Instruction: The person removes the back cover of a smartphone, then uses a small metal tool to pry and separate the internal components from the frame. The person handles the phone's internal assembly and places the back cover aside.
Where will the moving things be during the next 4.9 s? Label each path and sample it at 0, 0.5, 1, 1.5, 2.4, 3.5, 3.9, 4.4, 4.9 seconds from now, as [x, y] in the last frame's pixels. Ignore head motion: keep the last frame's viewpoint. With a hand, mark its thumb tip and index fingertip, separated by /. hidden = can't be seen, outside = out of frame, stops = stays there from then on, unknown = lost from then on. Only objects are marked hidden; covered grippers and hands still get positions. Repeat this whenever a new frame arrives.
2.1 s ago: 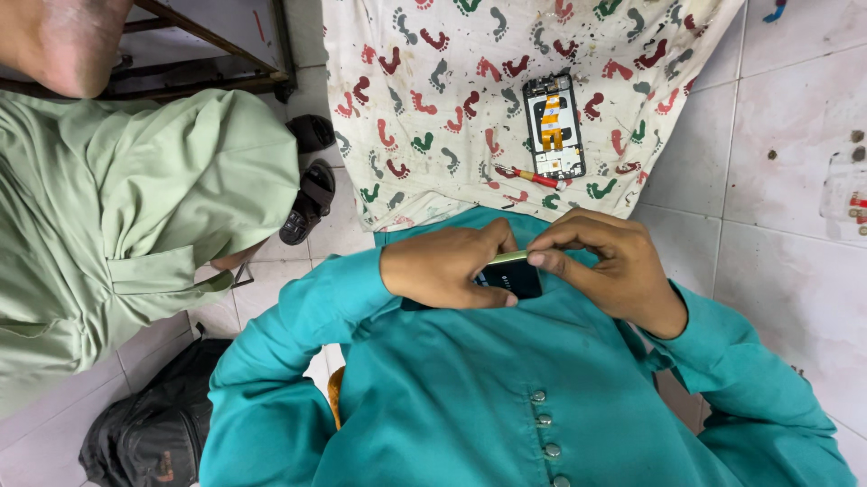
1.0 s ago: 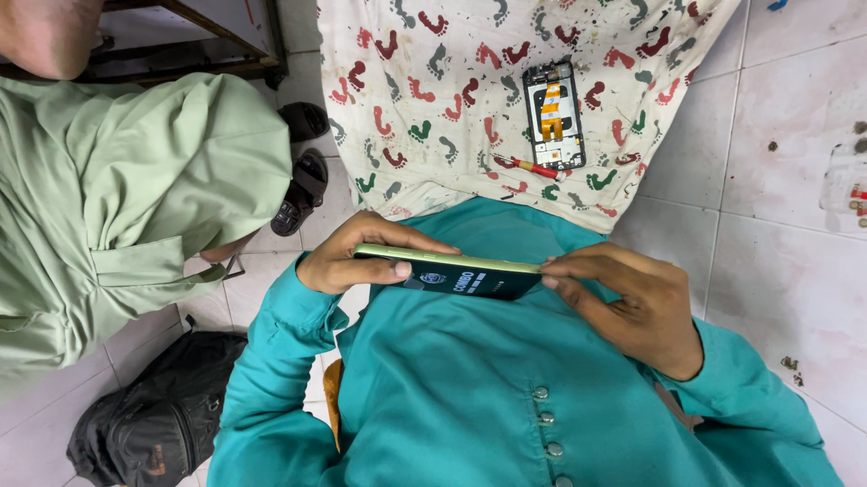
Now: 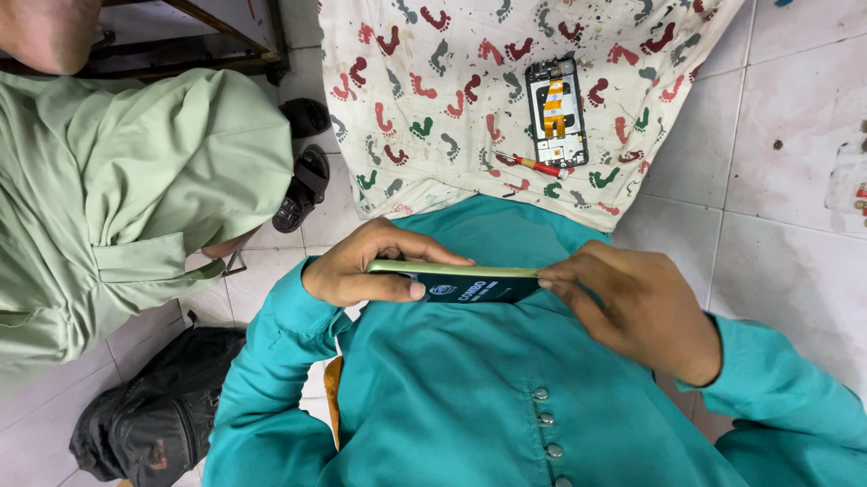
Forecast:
black smartphone body with screen and orange flex cables: [455, 284] [453, 282] [451, 284] [452, 289] [456, 284] [508, 194] [505, 207] [492, 194] [485, 202]
light green phone back cover frame: [454, 269] [453, 262] [451, 263] [449, 276] [456, 267] [520, 169] [509, 188] [496, 170] [488, 181]
left hand: [412, 297]/[461, 266] [407, 296]/[461, 261] [408, 295]/[462, 262] [411, 310]/[466, 272] [418, 296]/[473, 265] [490, 182]/[504, 154] [505, 215]/[512, 191] [490, 197]/[502, 173] [499, 213]/[505, 190]
right hand: [555, 288]/[549, 276] [547, 274]/[540, 264] [539, 273]/[534, 263] [533, 284]/[532, 276] [520, 291]/[516, 279] [571, 224]/[592, 217] [569, 227]/[586, 233] [558, 206]/[573, 198] [547, 211]/[564, 205]

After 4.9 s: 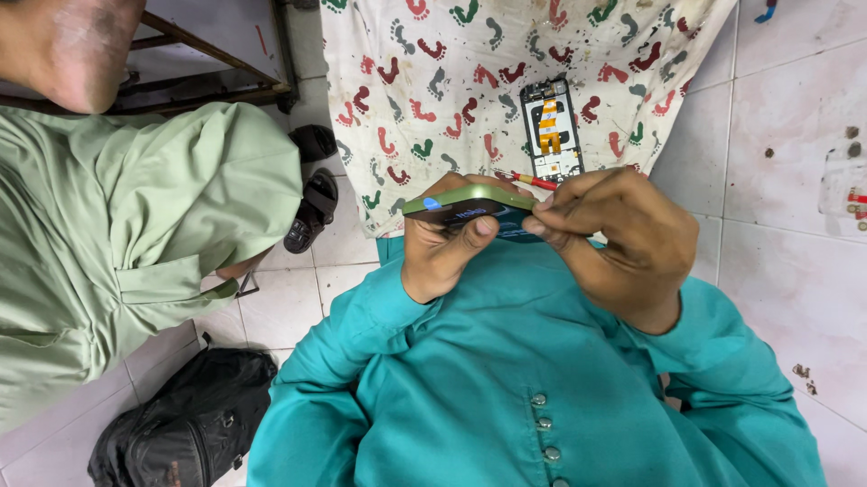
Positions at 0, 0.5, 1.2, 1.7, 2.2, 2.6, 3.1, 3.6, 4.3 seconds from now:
black smartphone body with screen and orange flex cables: [477, 215] [486, 223] [502, 236] [486, 245] [476, 248] [475, 250] [474, 241] [479, 242] [448, 198]
light green phone back cover frame: [478, 195] [488, 211] [496, 210] [484, 229] [477, 236] [475, 239] [473, 229] [474, 233] [444, 194]
left hand: [490, 225]/[496, 203] [509, 237]/[518, 217] [490, 242]/[498, 205] [497, 260]/[506, 239] [498, 260]/[501, 241] [503, 263]/[496, 247] [506, 252]/[501, 235] [504, 256]/[500, 238] [386, 130]/[439, 106]
right hand: [537, 221]/[551, 215] [524, 222]/[540, 233] [583, 212]/[611, 204] [547, 245]/[562, 237] [541, 241]/[539, 245] [551, 251]/[560, 241] [544, 234]/[536, 238] [548, 233]/[551, 216] [522, 183]/[519, 149]

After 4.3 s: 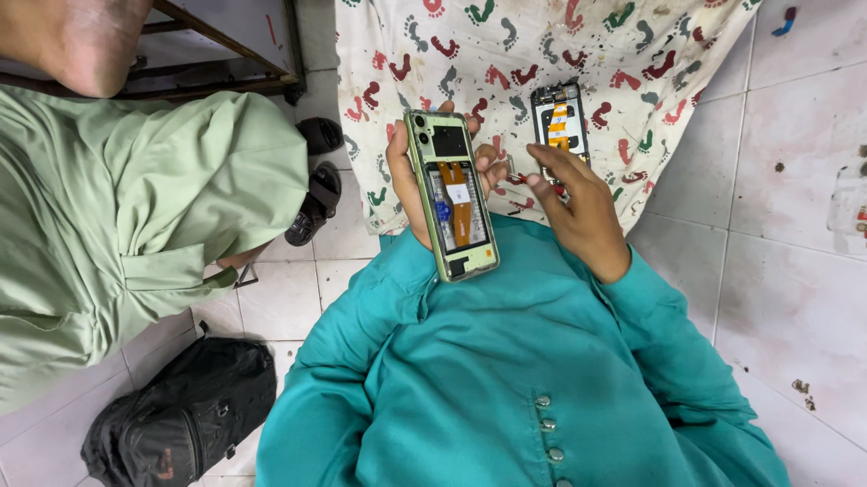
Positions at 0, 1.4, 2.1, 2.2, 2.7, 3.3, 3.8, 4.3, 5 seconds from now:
black smartphone body with screen and orange flex cables: [454, 198] [469, 188] [456, 197] [456, 197] [454, 186] [499, 154] [497, 221] [495, 234] [498, 235]
light green phone back cover frame: [451, 193] [478, 179] [512, 153] [519, 149] [492, 117] [457, 128] stops
small black speaker cover: hidden hidden [478, 265] [478, 269] [475, 257] [585, 144] [511, 162] [505, 180] [507, 182]
left hand: [394, 127]/[448, 104] [445, 178]/[443, 81] [431, 191]/[446, 98] [428, 194]/[448, 101] [392, 145]/[464, 98] [359, 179]/[459, 128] [452, 172]/[527, 173] [457, 210]/[516, 183] [466, 212]/[519, 169]
right hand: [529, 184]/[527, 149] [501, 272]/[535, 174] [554, 255]/[588, 165] [557, 251]/[590, 164] [503, 184]/[511, 142] [569, 150]/[603, 85] [528, 183]/[550, 154] [517, 207]/[521, 182] [520, 207]/[533, 178]

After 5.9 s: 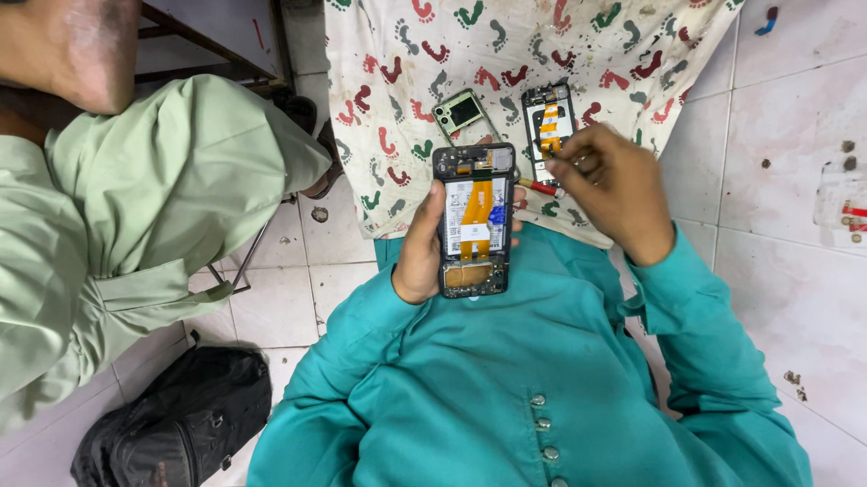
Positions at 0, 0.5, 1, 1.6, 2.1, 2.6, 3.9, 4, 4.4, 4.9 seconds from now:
black smartphone body with screen and orange flex cables: [474, 221] [477, 223] [490, 231] [492, 238] [493, 229] [497, 222] stops
small black speaker cover: [569, 160] [560, 179] hidden hidden hidden hidden hidden hidden hidden [535, 196]
left hand: [435, 180]/[501, 169] [449, 189]/[489, 173] [474, 211]/[492, 185] [489, 208]/[497, 205] [494, 192]/[488, 145] [511, 210]/[489, 147] [480, 214]/[479, 123] [483, 205]/[481, 128] [485, 187]/[470, 137] [474, 184]/[464, 135]
right hand: [554, 167]/[568, 159] [541, 190]/[547, 170] [498, 200]/[507, 185] [504, 209]/[514, 190] [512, 183]/[508, 146] [516, 199]/[500, 146] [521, 176]/[523, 166] [522, 177]/[522, 165] [528, 172]/[536, 159] [567, 124]/[579, 110]

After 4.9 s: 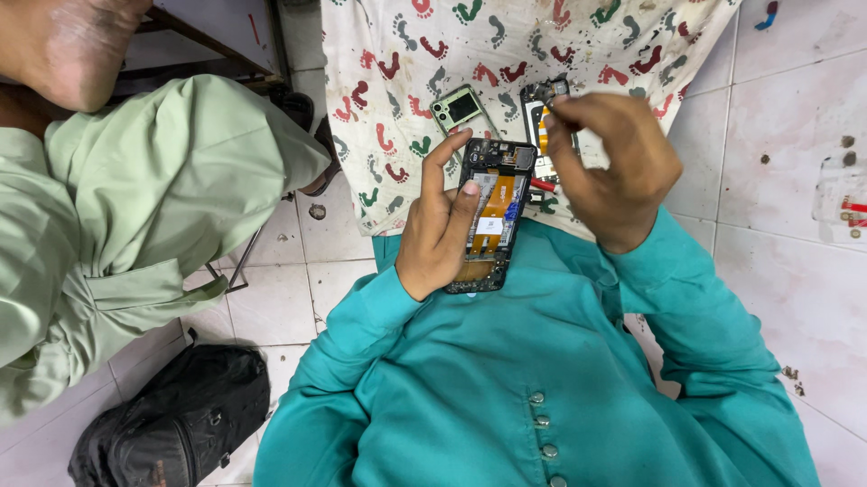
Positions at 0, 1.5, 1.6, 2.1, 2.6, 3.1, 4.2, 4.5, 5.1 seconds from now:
black smartphone body with screen and orange flex cables: [489, 216] [439, 201] [440, 203] [470, 219] [484, 241] [487, 244] [485, 255] [487, 259] [493, 266]
small black circuit board: hidden [540, 95] [538, 95] [539, 134] [496, 174] [495, 188] [489, 209] [491, 217] [494, 234]
left hand: [469, 184]/[458, 135] [409, 174]/[413, 143] [409, 174]/[414, 142] [445, 193]/[443, 140] [460, 214]/[460, 154] [465, 216]/[464, 157] [464, 213]/[464, 190] [471, 220]/[466, 198] [473, 237]/[471, 213]
right hand: [561, 123]/[574, 110] [554, 92]/[551, 83] [552, 95]/[553, 84] [560, 142]/[563, 126] [517, 179]/[524, 157] [515, 197]/[522, 176] [507, 218]/[517, 197] [504, 228]/[519, 205] [517, 242]/[519, 215]

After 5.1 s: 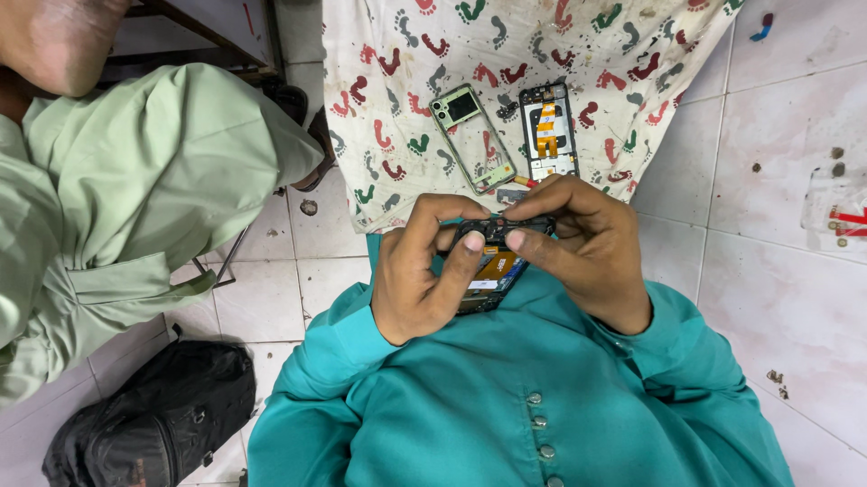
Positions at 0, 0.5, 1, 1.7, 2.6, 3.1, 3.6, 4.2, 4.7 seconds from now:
black smartphone body with screen and orange flex cables: [493, 264] [496, 276] [495, 264] [489, 287] [497, 322] [491, 318] [492, 267] [483, 229] [468, 236]
small black circuit board: [494, 231] [501, 252] [506, 239] [499, 280] [503, 321] [498, 317] [494, 239] [501, 167] [510, 161]
left hand: [474, 234]/[472, 210] [486, 256]/[481, 233] [505, 273]/[493, 216] [507, 296]/[496, 261] [501, 327]/[512, 307] [508, 322]/[502, 305] [499, 252]/[498, 233] [491, 168]/[484, 171] [507, 163]/[515, 169]
right hand: [517, 240]/[519, 213] [525, 261]/[536, 247] [532, 243]/[545, 230] [529, 296]/[540, 274] [517, 335]/[535, 318] [518, 328]/[535, 315] [524, 256]/[536, 237] [556, 203]/[525, 174] [516, 225]/[494, 219]

